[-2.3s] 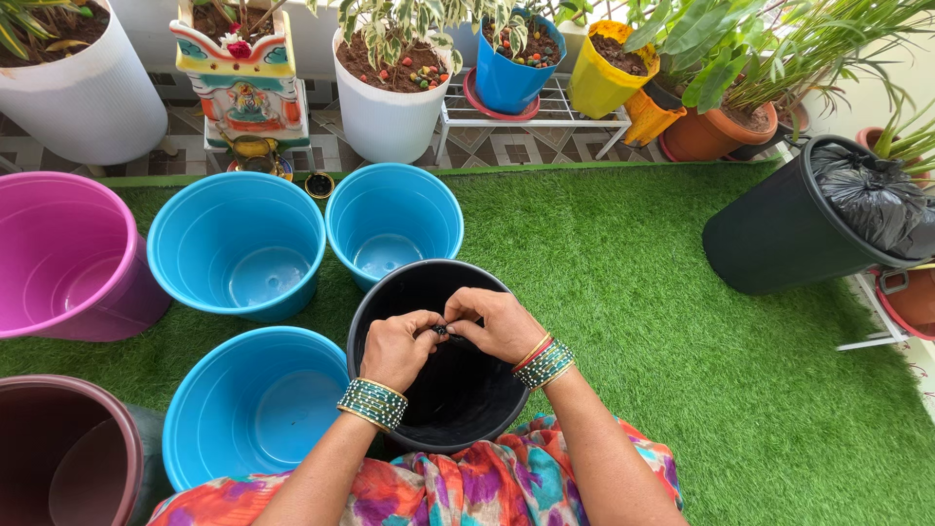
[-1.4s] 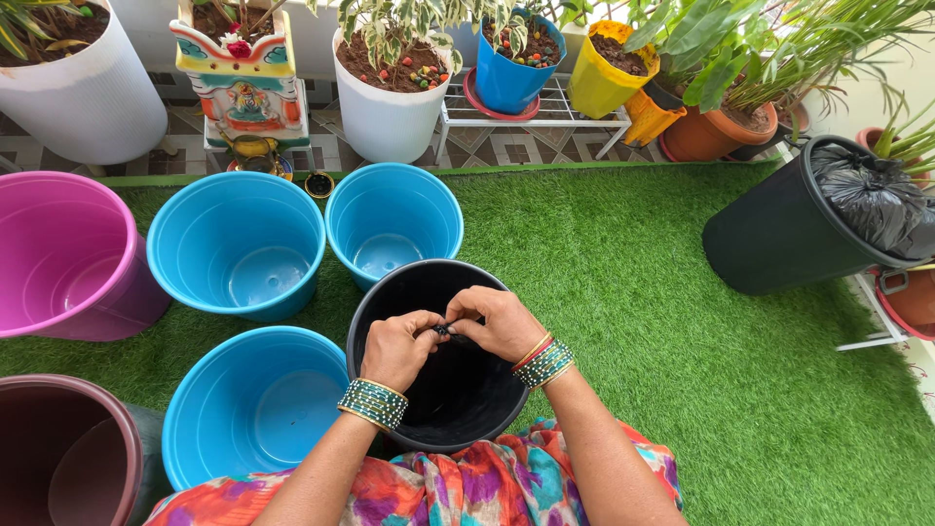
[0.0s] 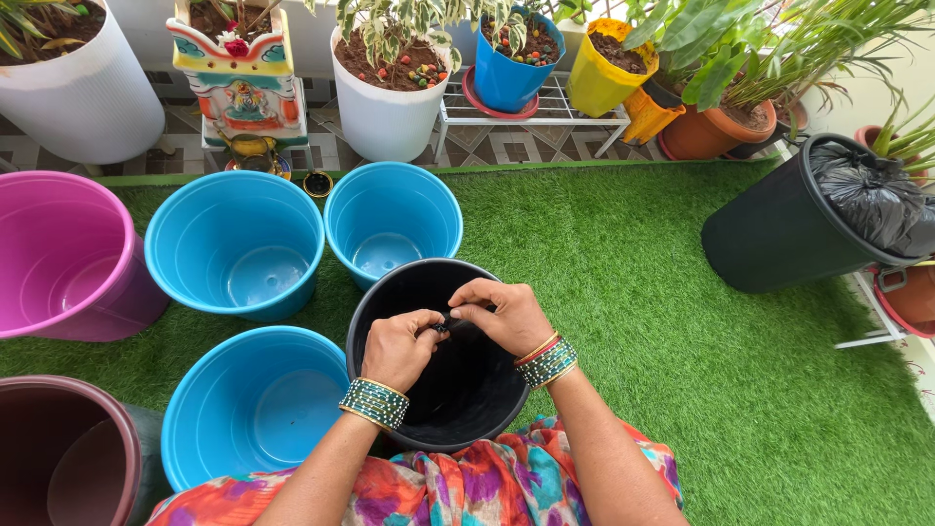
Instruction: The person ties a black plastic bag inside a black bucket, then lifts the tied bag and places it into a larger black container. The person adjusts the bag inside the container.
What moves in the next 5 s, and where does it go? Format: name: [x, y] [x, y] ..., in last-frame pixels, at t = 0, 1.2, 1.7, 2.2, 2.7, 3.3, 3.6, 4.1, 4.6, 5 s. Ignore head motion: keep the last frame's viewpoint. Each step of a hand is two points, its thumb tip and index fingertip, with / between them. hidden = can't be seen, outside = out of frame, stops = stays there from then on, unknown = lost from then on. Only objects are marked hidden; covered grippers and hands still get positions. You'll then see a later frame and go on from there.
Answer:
right hand: [456, 311]/[455, 300] [452, 331]/[453, 317] [459, 327]/[458, 316] [455, 330]/[457, 319] [466, 309]/[472, 296] [455, 329]/[456, 318] stops

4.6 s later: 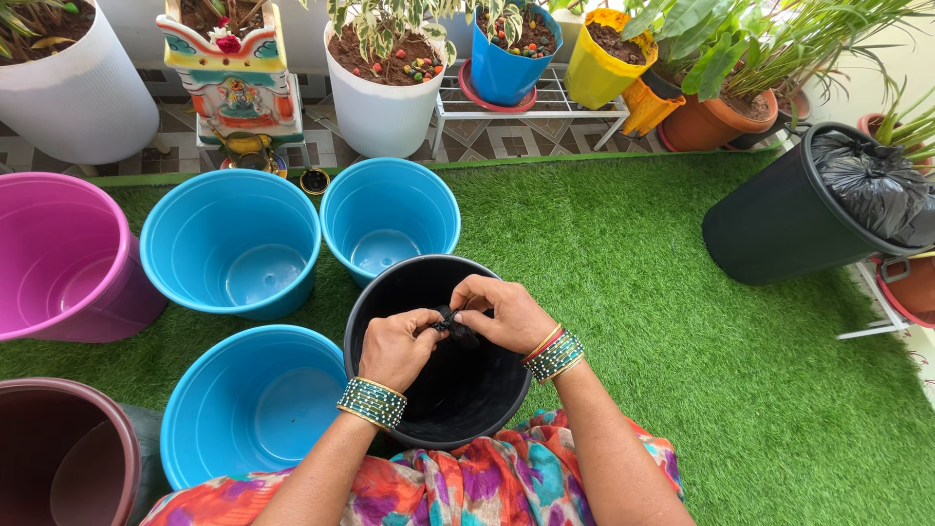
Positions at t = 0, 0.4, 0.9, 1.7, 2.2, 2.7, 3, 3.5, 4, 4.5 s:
black plastic bag: [453, 336] [446, 342] [448, 339] [449, 344] [451, 345] [440, 337] [447, 345] [432, 333] [446, 342] [445, 347]
left hand: [436, 328]/[442, 317] [439, 326]/[444, 315] [441, 327]/[445, 317] [438, 330]/[446, 320] [435, 326]/[441, 315] [437, 324]/[441, 314] [434, 336]/[444, 328] [424, 353]/[422, 307] [447, 359]/[446, 322] [449, 354]/[444, 343]
right hand: [458, 318]/[457, 306] [454, 322]/[451, 309] [459, 322]/[451, 308] [458, 328]/[453, 305] [467, 332]/[449, 315] [446, 345]/[439, 315] [434, 348]/[430, 323] [442, 343]/[439, 327] [442, 348]/[435, 338] [449, 346]/[441, 338]

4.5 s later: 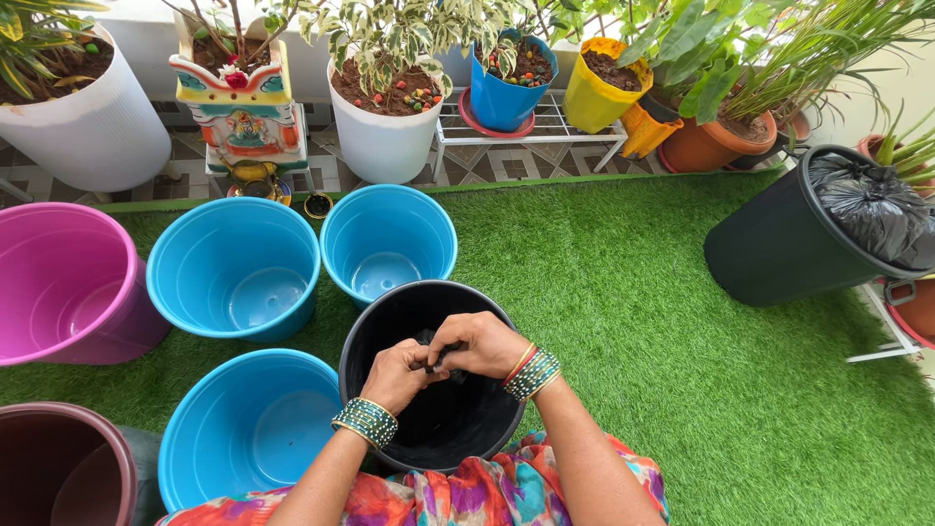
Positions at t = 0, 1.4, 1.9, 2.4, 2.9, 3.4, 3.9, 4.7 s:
black plastic bag: [441, 368] [446, 372] [443, 359] [435, 374] [440, 389] [416, 349] [388, 344] [429, 349]
left hand: [445, 375]/[441, 364] [426, 365]/[435, 358] [414, 392]/[414, 351] [426, 396]/[425, 344] [423, 374]/[428, 368] [423, 361]/[415, 362] [417, 358]/[411, 368] [424, 380]/[410, 345]
right hand: [444, 367]/[436, 359] [418, 379]/[429, 373] [419, 372]/[430, 363] [431, 380]/[421, 369] [435, 381]/[421, 378] [450, 369]/[436, 338] [401, 397]/[409, 343] [434, 361]/[432, 358]

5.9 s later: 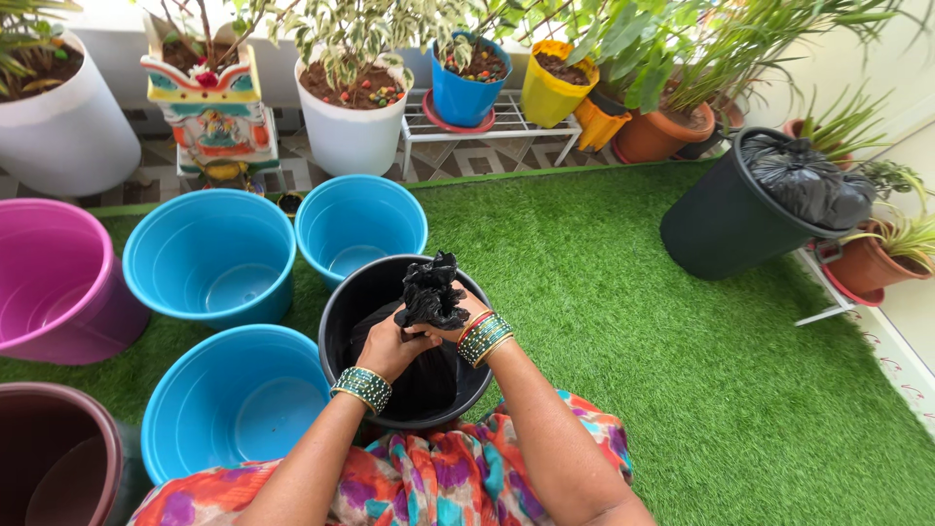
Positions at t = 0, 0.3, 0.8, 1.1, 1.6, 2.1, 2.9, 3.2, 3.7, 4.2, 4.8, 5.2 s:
black plastic bag: [428, 310] [432, 303] [428, 305] [426, 332] [418, 345] [402, 363] [428, 354] [433, 367] [427, 327] [426, 309] [339, 275] [399, 267]
left hand: [438, 342]/[429, 317] [422, 325]/[423, 324] [410, 316]/[411, 321] [402, 312]/[410, 300] [398, 310]/[406, 304] [400, 311]/[408, 296] [392, 300]/[390, 295] [403, 308]/[402, 293] [390, 299]/[386, 288] [382, 299]/[377, 278] [371, 282]/[379, 287] [384, 311]/[395, 271]
right hand: [407, 330]/[414, 318] [406, 325]/[419, 322] [440, 309]/[436, 292] [421, 287]/[419, 291] [408, 320]/[379, 288] [397, 327]/[381, 292] [405, 326]/[405, 315] [411, 319]/[407, 313] [402, 328]/[398, 302] [387, 333]/[382, 304] [392, 316]/[381, 306] [392, 316]/[386, 314]

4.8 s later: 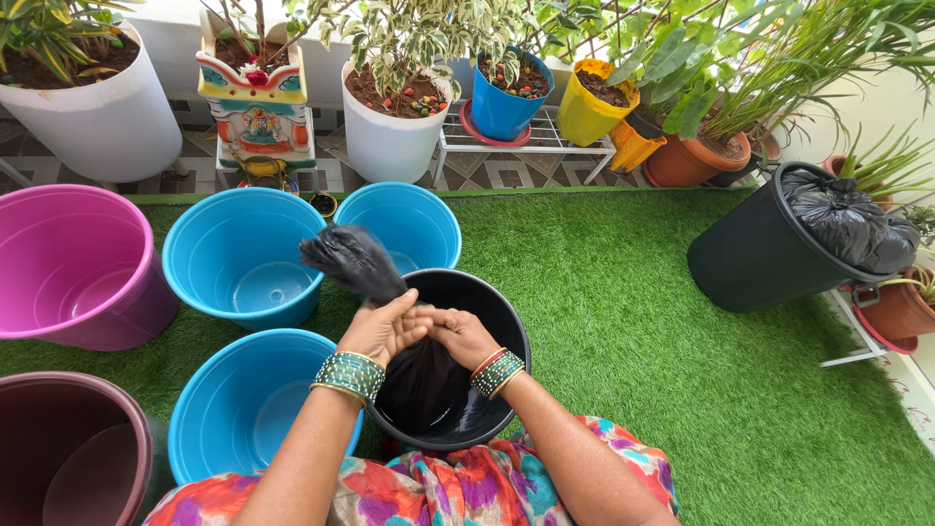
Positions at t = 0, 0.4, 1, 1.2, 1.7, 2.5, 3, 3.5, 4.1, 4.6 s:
black plastic bag: [377, 282] [437, 279] [424, 371] [411, 379] [416, 316] [425, 376] [412, 368] [432, 367] [429, 358] [424, 368]
left hand: [409, 292]/[415, 297] [422, 323]/[437, 284] [415, 329]/[404, 301] [410, 318]/[397, 309] [408, 305]/[417, 263] [411, 325]/[408, 295] [412, 307]/[406, 308] [422, 335]/[457, 285] [421, 325]/[445, 312] [414, 320]/[419, 318]
right hand: [426, 327]/[415, 316] [424, 327]/[418, 323] [417, 340]/[418, 343] [416, 337]/[414, 327] [424, 333]/[421, 334] [419, 339]/[412, 330] [423, 334]/[418, 327] [426, 331]/[423, 327] [430, 328]/[424, 334] [425, 334]/[422, 344]

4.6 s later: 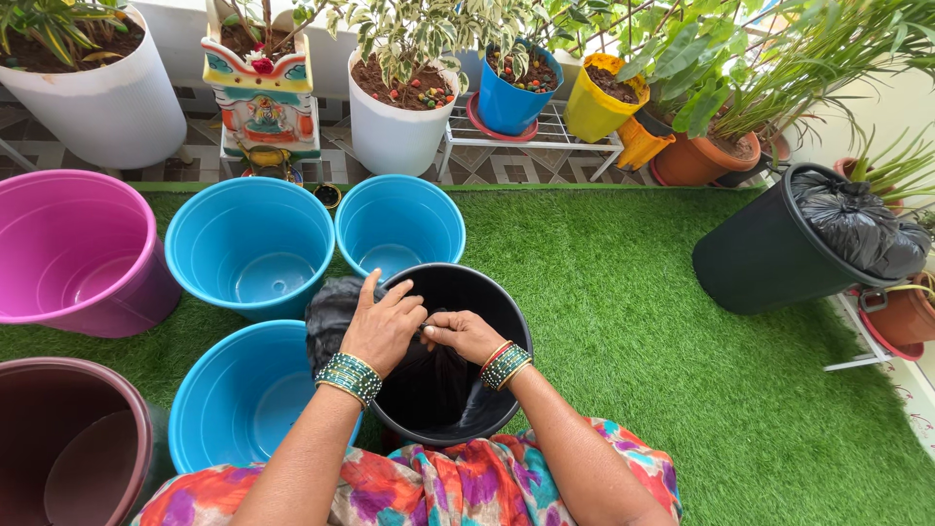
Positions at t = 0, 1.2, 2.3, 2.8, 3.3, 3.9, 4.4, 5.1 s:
left hand: [415, 318]/[420, 315] [419, 327]/[418, 324] [412, 314]/[413, 303] [425, 329]/[447, 270] [412, 324]/[419, 305] [419, 332]/[409, 327] [419, 342]/[412, 343] [418, 338]/[404, 341]
right hand: [425, 331]/[423, 341] [425, 333]/[424, 340] [425, 329]/[421, 327] [430, 321]/[426, 329] [423, 326]/[424, 339] [420, 353]/[431, 345] [417, 359]/[425, 348] [421, 350]/[417, 343]

